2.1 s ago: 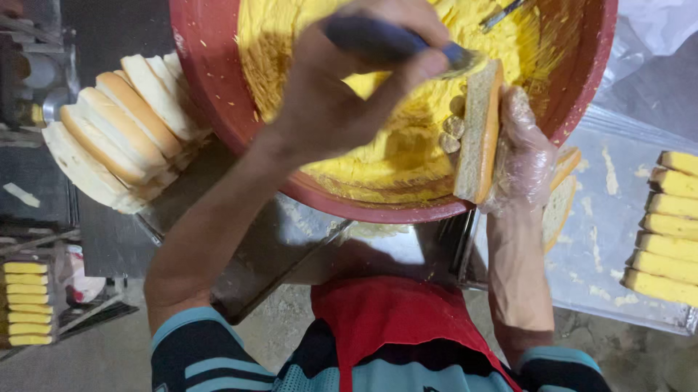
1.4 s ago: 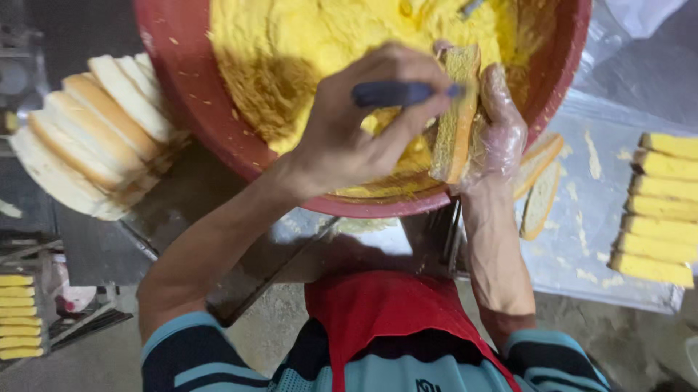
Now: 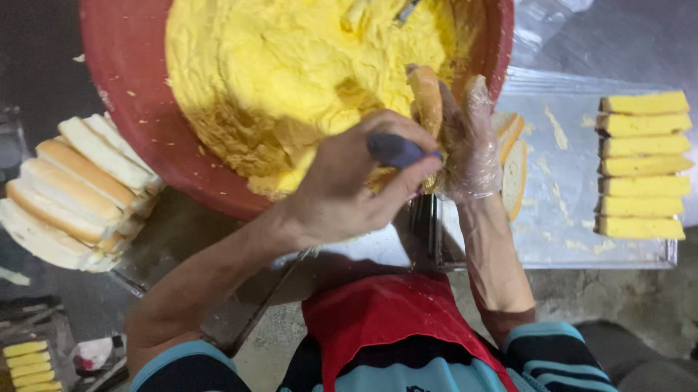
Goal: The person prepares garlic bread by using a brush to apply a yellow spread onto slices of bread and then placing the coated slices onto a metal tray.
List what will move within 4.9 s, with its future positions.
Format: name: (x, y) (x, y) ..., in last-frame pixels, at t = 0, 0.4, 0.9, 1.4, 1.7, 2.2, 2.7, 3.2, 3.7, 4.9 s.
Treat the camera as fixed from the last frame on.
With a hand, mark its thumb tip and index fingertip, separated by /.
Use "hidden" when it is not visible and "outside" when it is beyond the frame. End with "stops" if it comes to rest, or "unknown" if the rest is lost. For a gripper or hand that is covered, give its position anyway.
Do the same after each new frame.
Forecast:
blue-handled brush: (401, 152) (383, 87) (374, 99) (376, 103) (372, 112) (352, 105) (452, 149) (439, 147) (426, 138) (278, 156)
long bread slice: (428, 114) (565, 209) (643, 282) (623, 277) (616, 277) (614, 279) (624, 277) (644, 275) (637, 255) (637, 255)
left hand: (430, 158)/(430, 148) (409, 93)/(406, 84) (355, 84)/(351, 78) (367, 84)/(356, 76) (374, 98)/(354, 90) (357, 98)/(343, 91) (463, 146)/(462, 138) (452, 147)/(453, 137) (442, 141)/(445, 128) (297, 151)/(298, 137)
right hand: (486, 85)/(426, 72) (565, 233)/(574, 173) (622, 282)/(637, 269) (609, 288)/(621, 278) (603, 296)/(624, 286) (600, 295)/(623, 288) (619, 294)/(654, 293) (586, 263)/(668, 283) (625, 269)/(686, 289) unknown

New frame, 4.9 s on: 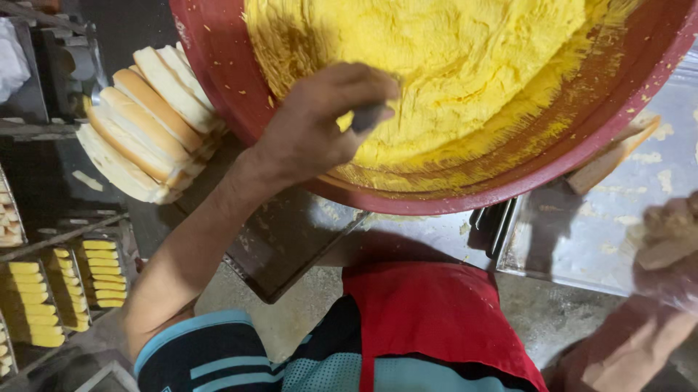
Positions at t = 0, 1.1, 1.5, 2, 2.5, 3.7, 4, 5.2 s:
blue-handled brush: (369, 115) (531, 147) (544, 223) outside (485, 65) (329, 30) (516, 219) outside
long bread slice: hidden (563, 80) (590, 76) (578, 106) (587, 86) (640, 93) (609, 87) (557, 134)
left hand: (391, 114)/(399, 99) (569, 122)/(600, 91) (591, 166)/(602, 165) (593, 100)/(613, 84) (515, 78)/(519, 65) (354, 26)/(355, 9) (524, 208)/(547, 190) outside

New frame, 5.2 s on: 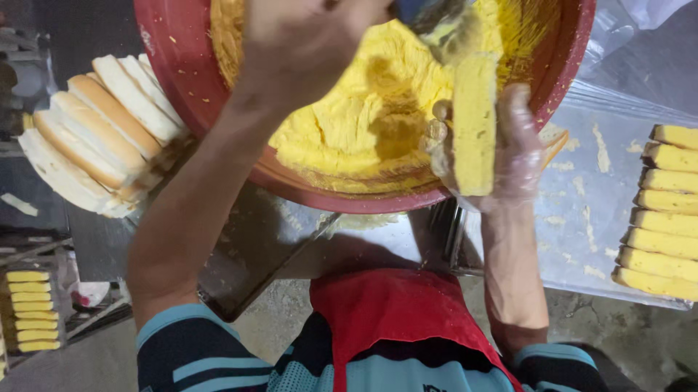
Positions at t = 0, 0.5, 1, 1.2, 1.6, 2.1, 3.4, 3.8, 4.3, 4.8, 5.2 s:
blue-handled brush: (420, 11) (351, 128) (346, 46) (460, 163) (468, 210) (348, 62) outside (544, 232) (382, 141) (421, 163) outside
long bread slice: (474, 125) (538, 91) (485, 116) (486, 109) (497, 97) (506, 99) (496, 116) (537, 101) (635, 126) (632, 112) (643, 130)
left hand: outside/(380, 2) (340, 121)/(355, 106) (369, 60)/(368, 37) (470, 159)/(488, 139) (475, 178)/(501, 176) (365, 68)/(359, 61) (583, 5)/(531, 18) (540, 196)/(582, 188) (405, 140)/(406, 120) (447, 161)/(441, 141) outside
right hand: (528, 83)/(463, 82) (587, 91)/(557, 70) (532, 87)/(495, 62) (520, 82)/(487, 58) (539, 72)/(497, 51) (597, 71)/(518, 49) (587, 80)/(504, 46) (605, 94)/(544, 71) (584, 127)/(611, 87) (565, 108)/(591, 88) (578, 120)/(591, 99)

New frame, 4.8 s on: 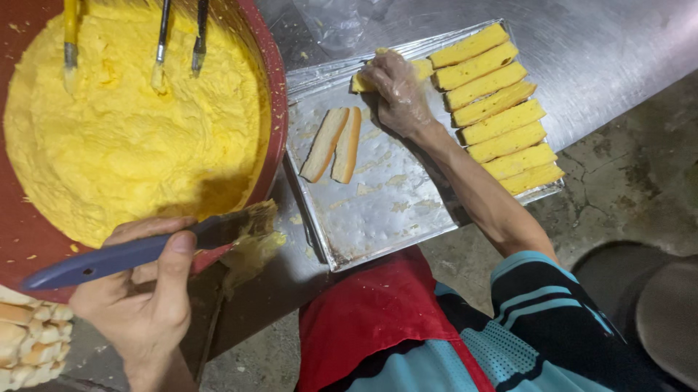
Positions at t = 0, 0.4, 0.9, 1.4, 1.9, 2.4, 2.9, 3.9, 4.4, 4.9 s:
blue-handled brush: (153, 248) (382, 71) (417, 45) (396, 13) (356, 40) (316, 62) outside (61, 165) (61, 140) (21, 118)
long bread slice: (393, 75) (415, 80) (425, 70) (426, 69) (416, 66) (404, 64) (316, 79) stops
long bread slice: (324, 144) (324, 144) (324, 144) (324, 144) (324, 144) (324, 144) (305, 157) (276, 135) (216, 140) (205, 129)
left hand: (180, 232)/(169, 221) (406, 76)/(401, 63) (430, 44)/(427, 36) (413, 14)/(409, 9) (373, 35)/(368, 26) (333, 59)/(328, 49) (28, 168)/(22, 158) (48, 160)/(64, 149) (88, 147)/(92, 140) (64, 128)/(55, 121)
right hand: (363, 96)/(359, 75) (376, 98)/(371, 80) (373, 102)/(369, 91) (377, 105)/(371, 87) (404, 100)/(410, 59) (402, 75)/(407, 62) (325, 154)/(310, 140) (273, 111)/(263, 111) (208, 104)/(192, 89) (199, 96)/(177, 93)

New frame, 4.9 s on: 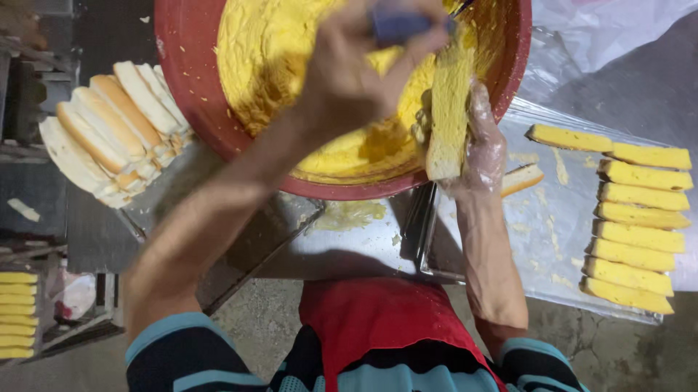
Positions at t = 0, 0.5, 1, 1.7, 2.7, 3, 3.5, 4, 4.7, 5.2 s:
blue-handled brush: (414, 26) (436, 150) (401, 152) (359, 47) (445, 72) (438, 195) (430, 62) (374, 66) (299, 71) (407, 42)
long bread slice: (449, 109) (460, 89) (478, 94) (529, 101) (472, 110) (502, 107) (465, 121) (477, 126) (484, 127) (448, 127)
left hand: (436, 58)/(440, 49) (449, 143)/(460, 136) (428, 183)/(429, 170) (376, 65)/(373, 55) (461, 127)/(464, 119) (460, 204)/(473, 189) (454, 108)/(452, 100) unknown
right hand: (482, 83)/(453, 64) (495, 72)/(463, 57) (521, 74)/(474, 63) (576, 87)/(522, 66) (518, 89)/(484, 67) (548, 87)/(513, 63) (503, 98)/(468, 84) (514, 102)/(461, 91) (522, 109)/(488, 94) (488, 101)/(456, 86)

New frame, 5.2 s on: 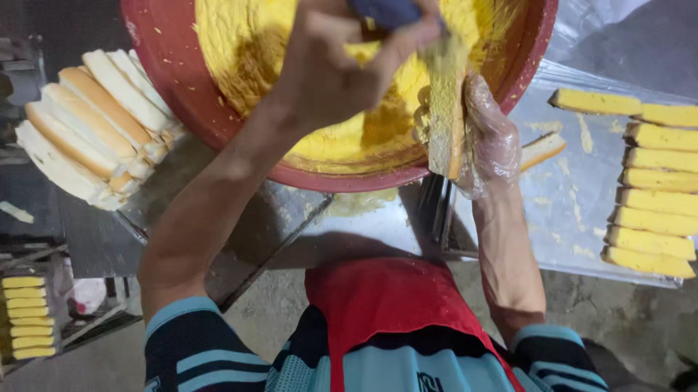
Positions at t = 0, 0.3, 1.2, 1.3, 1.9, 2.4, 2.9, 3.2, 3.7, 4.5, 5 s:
blue-handled brush: (404, 16) (410, 162) (387, 143) (389, 60) (405, 106) (324, 44) (396, 60) (423, 98) (387, 155) (407, 193) (307, 149)
long bread slice: (447, 109) (456, 95) (449, 95) (431, 120) (455, 120) (470, 118) (452, 116) (453, 101) (591, 138) (579, 125) (579, 125)
long bread slice: (539, 151) (539, 151) (539, 151) (539, 151) (539, 151) (539, 151) (539, 151) (539, 151) (539, 151) (539, 151) (512, 171)
left hand: (428, 81)/(434, 74) (437, 162)/(445, 155) (414, 165)/(412, 165) (413, 91)/(406, 86) (435, 99)/(433, 87) (345, 58)/(332, 53) (412, 81)/(407, 65) (449, 134)/(452, 124) (427, 165)/(431, 151) (434, 182)/(433, 171) (346, 141)/(341, 126)
right hand: (489, 80)/(455, 64) (497, 67)/(461, 54) (492, 76)/(450, 70) (479, 87)/(437, 83) (492, 88)/(452, 74) (531, 81)/(454, 74) (522, 70)/(447, 61) (534, 70)/(457, 58) (621, 151)/(611, 95) (602, 148)/(658, 95) (516, 186)/(514, 167)

